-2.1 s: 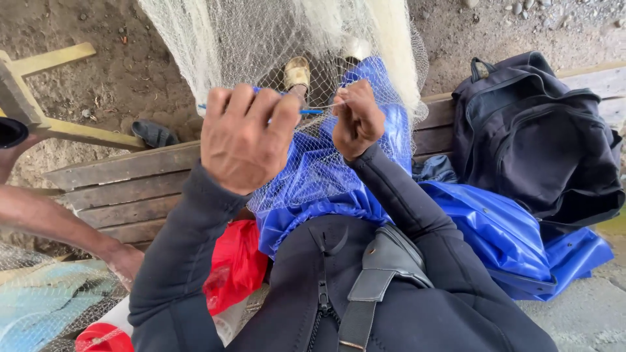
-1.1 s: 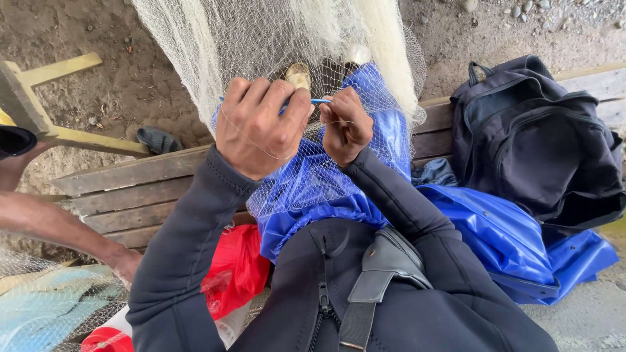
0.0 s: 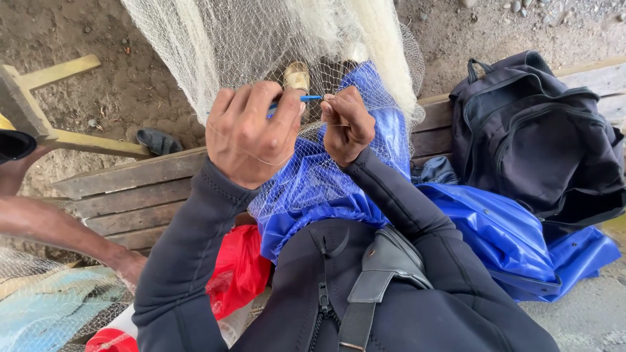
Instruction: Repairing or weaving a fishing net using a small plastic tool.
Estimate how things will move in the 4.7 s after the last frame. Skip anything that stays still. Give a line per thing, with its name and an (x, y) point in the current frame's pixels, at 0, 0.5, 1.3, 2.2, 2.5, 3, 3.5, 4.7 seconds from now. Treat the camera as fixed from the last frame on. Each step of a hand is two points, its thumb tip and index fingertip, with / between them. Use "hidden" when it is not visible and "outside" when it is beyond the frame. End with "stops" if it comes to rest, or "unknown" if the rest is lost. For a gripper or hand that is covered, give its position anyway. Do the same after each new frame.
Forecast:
blue plastic netting needle: (273, 104) (280, 104) (286, 104) (283, 97) (309, 102) (311, 106) (316, 89) hidden
left hand: (299, 98)/(293, 100) (302, 98)/(296, 100) (301, 98)/(301, 98) (314, 98)/(305, 94) (317, 101)/(311, 95) (349, 126)/(345, 101) (347, 105)/(349, 86) (327, 87)/(342, 92)

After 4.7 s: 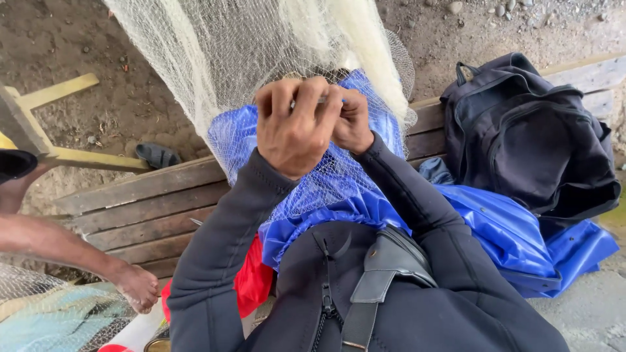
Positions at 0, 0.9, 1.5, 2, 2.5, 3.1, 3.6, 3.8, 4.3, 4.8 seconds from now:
white fishing net: (291, 68) (279, 90) (276, 91) (280, 90) (280, 91) (279, 91) (286, 87) (287, 88) (292, 88) (295, 83)
left hand: (318, 91)/(333, 96) (276, 197)/(269, 175) (289, 184)/(297, 166) (293, 184)/(302, 164) (294, 185)/(302, 166) (320, 199)/(336, 186) (330, 189)/(339, 172) (306, 181)/(310, 161) (255, 137)/(268, 126) (297, 103)/(301, 95)
right hand: (316, 108)/(316, 112) (301, 107)/(301, 110) (300, 111)/(300, 115) (305, 113)/(302, 115) (305, 111)/(303, 115) (318, 106)/(305, 87) (325, 109)/(333, 67) (343, 95)/(331, 69) (341, 102)/(328, 76) (344, 109)/(327, 79)

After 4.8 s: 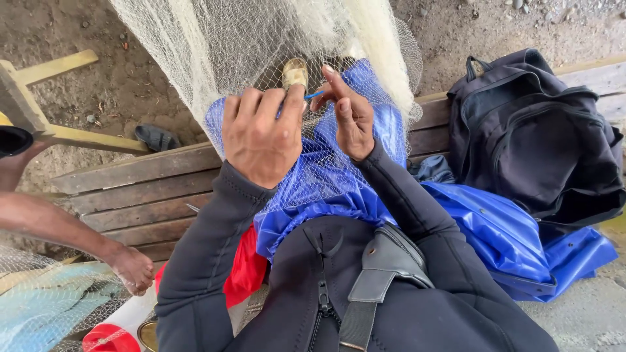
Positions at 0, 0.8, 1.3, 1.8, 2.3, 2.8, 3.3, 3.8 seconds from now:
blue plastic netting needle: (305, 97) (325, 93) (320, 94) (314, 95) (275, 99) (316, 160) (275, 153) (222, 146)
white fishing net: (293, 72) (296, 60) (294, 64) (292, 55) (294, 64) (291, 61) (291, 71) (288, 71)
left hand: (293, 93)/(298, 86) (317, 103)/(328, 85) (334, 97)/(341, 96) (344, 108)/(354, 98) (294, 97)/(300, 94) (338, 185)/(325, 136) (245, 113)/(261, 87) (245, 113)/(275, 88)
right hand: (344, 102)/(328, 69) (343, 101)/(324, 77) (337, 103)/(313, 84) (322, 101)/(306, 99) (332, 97)/(308, 71) (331, 97)/(307, 72) (326, 92)/(308, 67) (319, 94)/(313, 64)

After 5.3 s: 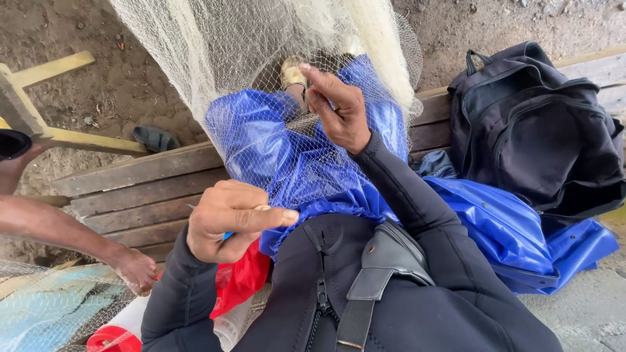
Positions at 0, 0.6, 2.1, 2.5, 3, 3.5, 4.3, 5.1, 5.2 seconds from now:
blue plastic netting needle: (233, 231) hidden (239, 181) (250, 148) (271, 85) hidden hidden hidden hidden
white fishing net: (291, 74) (283, 74) (288, 58) (290, 62) (297, 56) (305, 43) (304, 60) (300, 71) (300, 72)
left hand: (267, 215)/(293, 214) (328, 197)/(341, 182) (235, 171)/(244, 169) (238, 131)/(258, 110) (275, 75)/(280, 76) (272, 43)/(281, 54) (274, 46)/(272, 67) (279, 67)/(277, 65) (275, 69)/(276, 66)
right hand: (314, 92)/(308, 68) (321, 72)/(314, 48) (330, 86)/(324, 89) (329, 82)/(322, 81) (324, 77)/(314, 74) (321, 77)/(313, 76) (323, 69)/(315, 68) stops

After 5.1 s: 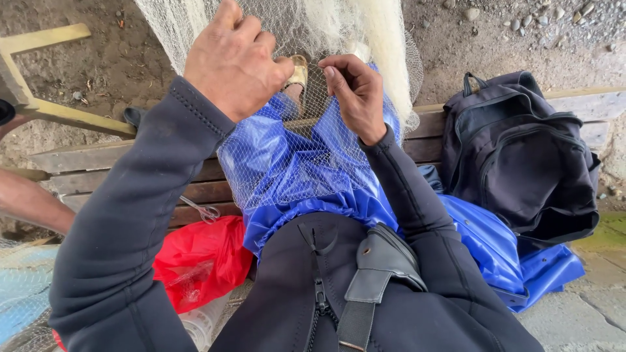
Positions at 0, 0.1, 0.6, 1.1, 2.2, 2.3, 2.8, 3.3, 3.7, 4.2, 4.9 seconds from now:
blue plastic netting needle: hidden hidden hidden hidden hidden hidden (270, 165) (296, 199) (316, 225) (301, 231) (247, 191)
white fishing net: (303, 70) (303, 71) (310, 73) (308, 75) (298, 52) (298, 56) (291, 68) (288, 82) (288, 81) (292, 81) (294, 78)
left hand: (283, 64)/(281, 61) (278, 65)/(280, 62) (298, 79)/(288, 85) (286, 75)/(283, 75) (341, 100)/(342, 102) (345, 105)/(339, 108) (273, 164)/(271, 139) (326, 201)/(332, 177) (330, 219)/(341, 197) (323, 222)/(331, 200) (242, 193)/(251, 139)
right hand: (328, 71)/(321, 67) (328, 72)/(321, 68) (324, 74)/(318, 73) (313, 87)/(316, 66) (328, 77)/(330, 79) (328, 75)/(332, 79) (332, 81)/(332, 64) (322, 90)/(335, 65) (302, 81)/(316, 79) (310, 75)/(318, 82) (306, 75)/(308, 62)

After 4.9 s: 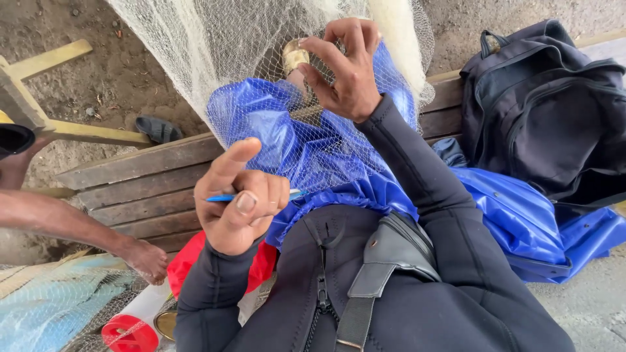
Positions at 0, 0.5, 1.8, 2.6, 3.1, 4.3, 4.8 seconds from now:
blue plastic netting needle: (254, 196) (243, 180) (322, 214) (348, 209) (358, 213) (354, 190) (352, 180)
white fishing net: (291, 66) (283, 66) (279, 73) (269, 82) (270, 82) (277, 69) (277, 66)
left hand: (250, 198)/(252, 141) (246, 178)/(254, 110) (346, 210)/(351, 169) (378, 205)/(373, 150) (384, 212)/(385, 163) (363, 184)/(371, 156) (359, 180)/(364, 152)
right hand: (304, 61)/(305, 46) (295, 68)/(305, 47) (310, 50)/(316, 52) (309, 50)/(321, 53) (312, 44)/(324, 50) (308, 44)/(313, 49) (306, 45)/(308, 48)

